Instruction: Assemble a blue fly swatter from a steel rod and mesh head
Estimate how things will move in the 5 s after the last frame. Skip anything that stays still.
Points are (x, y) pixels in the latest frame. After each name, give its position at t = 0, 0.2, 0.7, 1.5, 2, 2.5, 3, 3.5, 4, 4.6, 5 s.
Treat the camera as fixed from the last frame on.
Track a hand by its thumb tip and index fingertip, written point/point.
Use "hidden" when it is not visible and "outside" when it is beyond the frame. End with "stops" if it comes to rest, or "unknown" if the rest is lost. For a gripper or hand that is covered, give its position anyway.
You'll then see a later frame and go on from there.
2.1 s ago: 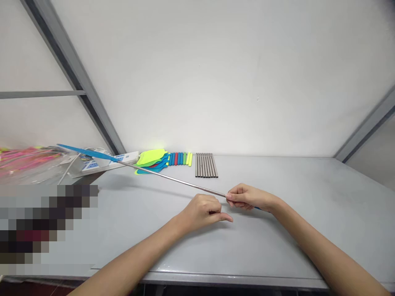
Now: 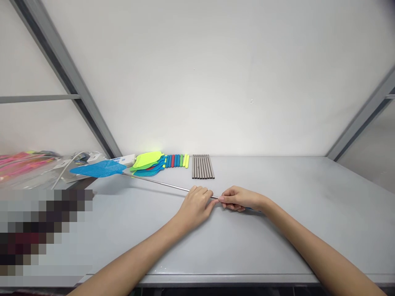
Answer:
blue fly swatter with steel rod: (164, 183) (163, 183) (164, 184) (165, 186) (166, 189) (160, 191) (171, 194) (169, 192) (168, 193) (156, 199) (164, 189)
left hand: (217, 200)/(211, 203) (216, 200)/(211, 203) (216, 200)/(211, 203) (216, 201)/(211, 203) (217, 201)/(210, 205) (193, 175)/(193, 174) (184, 167)/(188, 170) (184, 165)/(187, 166) (182, 164)/(188, 162) (216, 203)/(212, 210) (220, 202)/(210, 206)

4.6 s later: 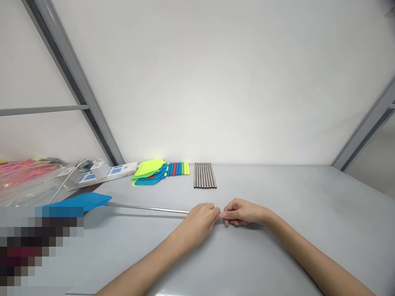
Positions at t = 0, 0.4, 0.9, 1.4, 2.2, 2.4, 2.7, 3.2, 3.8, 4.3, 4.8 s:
blue fly swatter with steel rod: (157, 210) (166, 200) (167, 199) (166, 200) (165, 198) (165, 198) (162, 198) (164, 197) (165, 194) stops
left hand: (219, 216)/(215, 223) (223, 215)/(213, 218) (221, 213)/(212, 218) (221, 213)/(212, 218) (222, 213)/(212, 217) (222, 213)/(210, 217) (218, 212)/(207, 217) (216, 209)/(205, 218) (212, 204)/(201, 215) (209, 203)/(199, 215) (212, 204)/(202, 213)
right hand: (224, 216)/(229, 227) (224, 213)/(232, 224) (224, 212)/(232, 224) (225, 211)/(232, 223) (224, 211)/(232, 223) (224, 212)/(233, 222) (222, 212)/(231, 223) (221, 212)/(230, 222) (220, 211)/(230, 221) stops

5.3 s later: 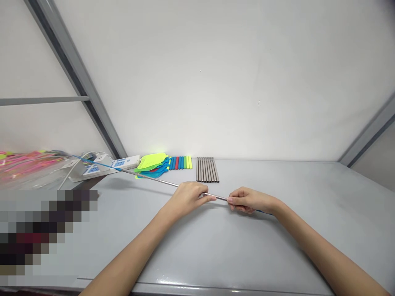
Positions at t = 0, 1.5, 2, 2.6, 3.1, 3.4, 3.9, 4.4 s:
blue fly swatter with steel rod: (169, 184) (175, 185) (175, 184) (176, 183) (159, 194) (161, 188) (162, 189) (161, 192)
left hand: (216, 197)/(202, 200) (211, 195)/(191, 199) (209, 193)/(191, 199) (215, 195)/(201, 198) (225, 210)/(217, 213) (221, 204)/(210, 209) (219, 202)/(209, 208) (223, 209)/(218, 212)
right hand: (230, 201)/(235, 211) (232, 200)/(242, 209) (235, 200)/(244, 209) (232, 201)/(241, 211) (228, 208)/(234, 218) (228, 206)/(238, 215) (230, 205)/(240, 214) (228, 207)/(237, 218)

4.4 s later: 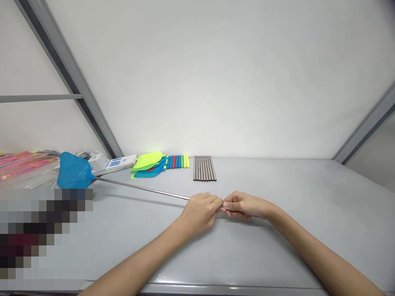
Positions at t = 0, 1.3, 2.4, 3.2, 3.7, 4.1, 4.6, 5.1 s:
blue fly swatter with steel rod: (157, 192) (156, 182) (153, 184) (151, 185) (152, 184) (158, 184) (152, 181) (161, 177)
left hand: (219, 208)/(215, 210) (217, 200)/(209, 204) (216, 202)/(210, 208) (219, 204)/(212, 209) (222, 205)/(213, 205) (215, 204)/(218, 207) (214, 201)/(213, 204) (214, 194)/(210, 201)
right hand: (224, 205)/(234, 216) (225, 203)/(235, 211) (224, 205)/(234, 215) (226, 206)/(227, 217) (228, 202)/(232, 215) (226, 202)/(230, 215) (227, 201)/(230, 212) (226, 197)/(229, 208)

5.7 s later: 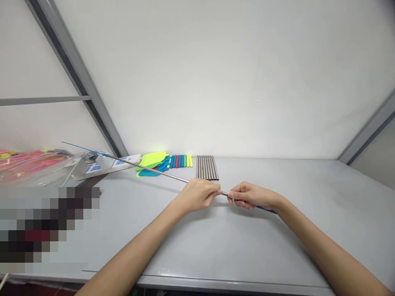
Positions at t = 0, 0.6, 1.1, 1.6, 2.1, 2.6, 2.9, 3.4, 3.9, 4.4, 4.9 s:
blue fly swatter with steel rod: (167, 174) (164, 174) (156, 174) (151, 175) (145, 178) (142, 181) (138, 191) (138, 188) (149, 177) (150, 171) (144, 170)
left hand: (218, 191)/(212, 198) (217, 191)/(210, 197) (213, 191)/(206, 198) (210, 191)/(203, 198) (213, 195)/(205, 199) (220, 202)/(212, 199) (226, 208)/(221, 208) (225, 206)/(222, 206) (217, 195)/(221, 191) (237, 221)/(243, 230) (219, 188)/(223, 214)
right hand: (231, 195)/(234, 207) (229, 195)/(236, 207) (230, 197)/(235, 208) (230, 197)/(237, 208) (233, 197)/(239, 209) (232, 200)/(240, 210) (228, 206)/(235, 217) (229, 203)/(233, 215) (232, 197)/(237, 209) (233, 196)/(238, 206) (230, 197)/(236, 208)

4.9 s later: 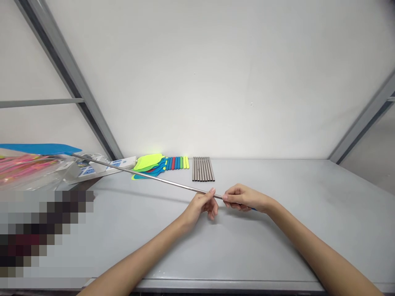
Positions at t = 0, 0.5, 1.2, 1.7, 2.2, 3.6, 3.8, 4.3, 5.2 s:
blue fly swatter with steel rod: (139, 173) (134, 186) (133, 190) (131, 191) (133, 186) (141, 179) (137, 181) stops
left hand: (214, 190)/(218, 215) (215, 193)/(221, 213) (217, 197)/(225, 213) (218, 199)/(224, 214) (216, 197)/(224, 212) (199, 182)/(202, 195) (195, 183)/(191, 199) (188, 183)/(184, 198) (184, 182)/(180, 195)
right hand: (225, 198)/(231, 209) (222, 205)/(229, 215) (222, 205)/(226, 217) (221, 205)/(227, 216) (221, 203)/(229, 215) (221, 204)/(223, 214) (219, 205)/(224, 217) (215, 206)/(224, 216) (219, 206)/(228, 215)

